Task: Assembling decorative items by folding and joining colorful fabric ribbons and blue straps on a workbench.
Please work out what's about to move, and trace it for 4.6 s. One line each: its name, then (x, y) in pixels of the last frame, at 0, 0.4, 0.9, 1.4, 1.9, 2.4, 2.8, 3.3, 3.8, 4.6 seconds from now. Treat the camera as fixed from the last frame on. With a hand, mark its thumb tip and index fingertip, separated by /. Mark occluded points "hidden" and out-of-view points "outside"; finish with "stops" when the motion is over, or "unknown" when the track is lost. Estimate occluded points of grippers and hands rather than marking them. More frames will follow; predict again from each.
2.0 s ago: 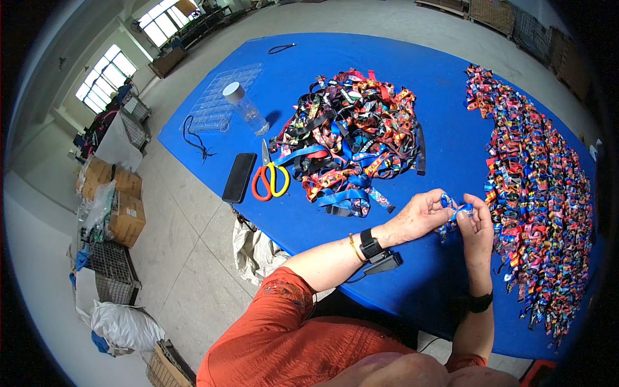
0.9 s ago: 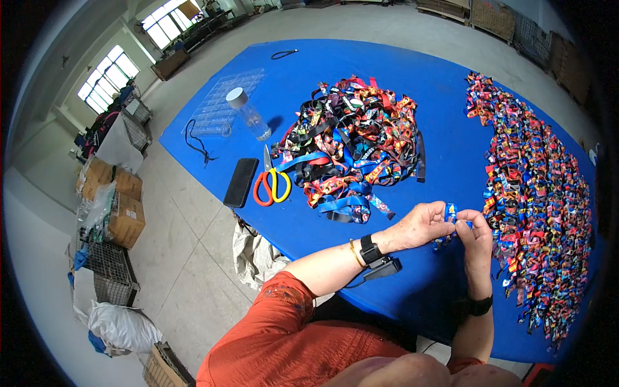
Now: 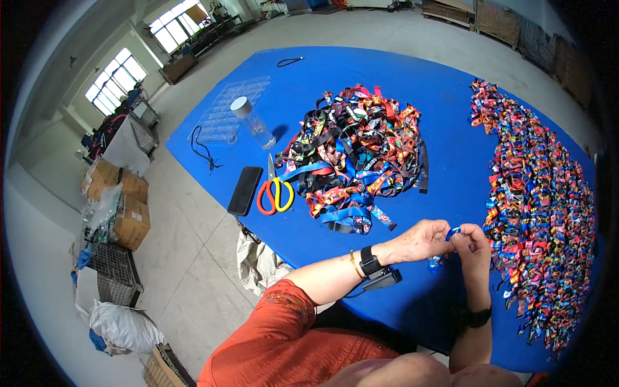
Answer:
left hand: (452, 247)/(441, 246) (451, 239)/(441, 242) (450, 237)/(450, 235) (450, 238)/(448, 236) (452, 232)/(446, 230) (449, 232)/(452, 229) (452, 234)/(452, 232) (452, 235)/(448, 234) (450, 233)/(448, 229) (449, 226)/(447, 228)

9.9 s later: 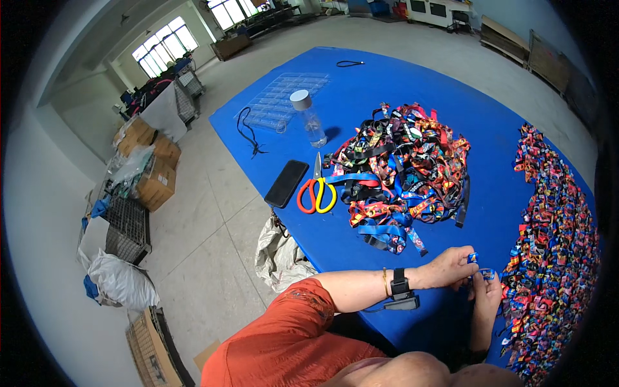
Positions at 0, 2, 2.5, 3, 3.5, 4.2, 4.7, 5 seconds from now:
blue patterned ribbon bow: (479, 268) (471, 266) (465, 279) (466, 281) (468, 269) (472, 265) (484, 266) (478, 267)
left hand: (476, 267)/(473, 268) (471, 265)/(472, 269) (469, 282)/(466, 284) (469, 284)/(465, 286) (468, 266)/(463, 268) (468, 268)/(470, 264) stops
right hand: (477, 272)/(477, 276) (478, 271)/(477, 272) (473, 274)/(473, 275) (474, 272)/(472, 275) (482, 267)/(482, 267) (473, 271)/(485, 260) (488, 267)/(501, 258) (482, 270)/(499, 259)

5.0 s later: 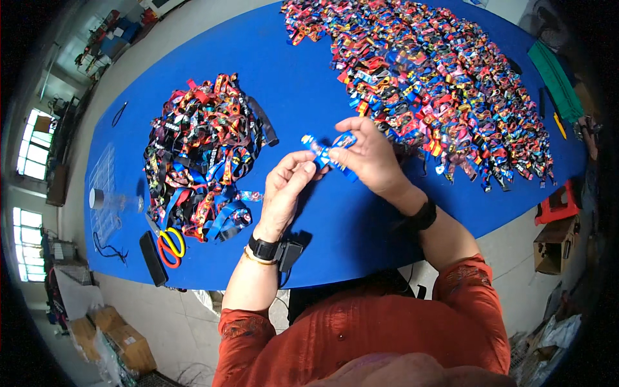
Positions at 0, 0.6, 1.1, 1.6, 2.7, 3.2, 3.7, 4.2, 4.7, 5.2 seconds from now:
blue patterned ribbon bow: (327, 155) (319, 165) (319, 167) (318, 164) (321, 157) (301, 154) (311, 158) (321, 163) (315, 165) (317, 170)
left hand: (314, 169)/(321, 158) (318, 171)/(318, 171) (317, 172)/(315, 172) (315, 170)/(317, 169) (312, 165)/(312, 155) (296, 157)/(297, 159) (303, 160)/(303, 161) (313, 166)/(312, 170) (305, 161)/(306, 163) (307, 161)/(309, 165)
right hand: (335, 152)/(341, 126) (327, 165)/(328, 142) (325, 169)/(325, 142) (326, 166)/(327, 140) (330, 158)/(335, 131) (324, 175)/(322, 154) (321, 166)/(322, 163) (325, 168)/(324, 168) (322, 170)/(327, 172) (324, 171)/(331, 175)

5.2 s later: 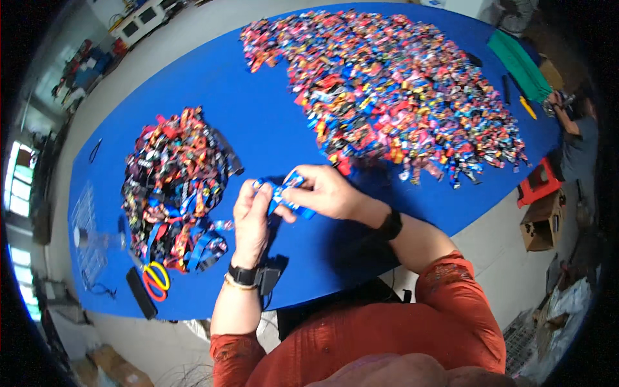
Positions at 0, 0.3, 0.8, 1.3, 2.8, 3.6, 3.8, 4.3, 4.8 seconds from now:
blue patterned ribbon bow: (280, 193) (282, 182) (298, 178) (296, 173) (306, 239) (305, 245) stops
left hand: (269, 185)/(272, 189) (275, 188)/(274, 186) (290, 182)/(283, 186) (290, 178)/(284, 180) (289, 264)/(288, 245) (301, 268)/(300, 243) stops
right hand: (287, 193)/(295, 196) (288, 184)/(291, 185) (304, 181)/(305, 176) (301, 173)/(303, 172) (304, 232)/(314, 223) (336, 264)/(329, 260) (335, 264)/(330, 260) (343, 273)/(336, 264) (346, 271)/(340, 265)

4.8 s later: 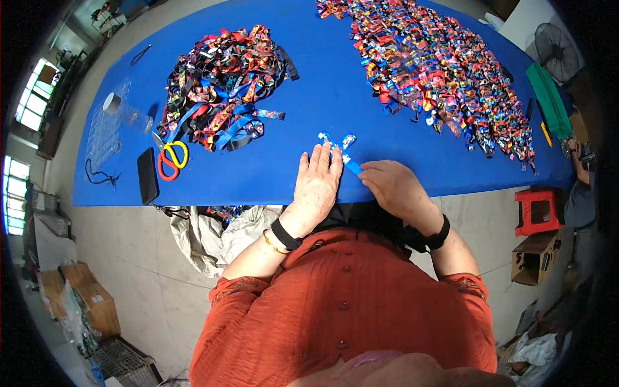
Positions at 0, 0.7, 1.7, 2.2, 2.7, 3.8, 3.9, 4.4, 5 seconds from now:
left hand: (330, 175)/(335, 149) (335, 178)/(337, 153) (330, 181)/(337, 153) (330, 181)/(337, 152) (288, 201)/(303, 179) (331, 181)/(339, 157) stops
right hand: (369, 183)/(365, 175) (363, 161)/(337, 149) (359, 154)/(344, 133) (362, 168)/(348, 152) (362, 171)/(347, 152) (375, 189)/(366, 180) (377, 191)/(369, 183) (377, 190)/(370, 183) (343, 135)/(346, 135)

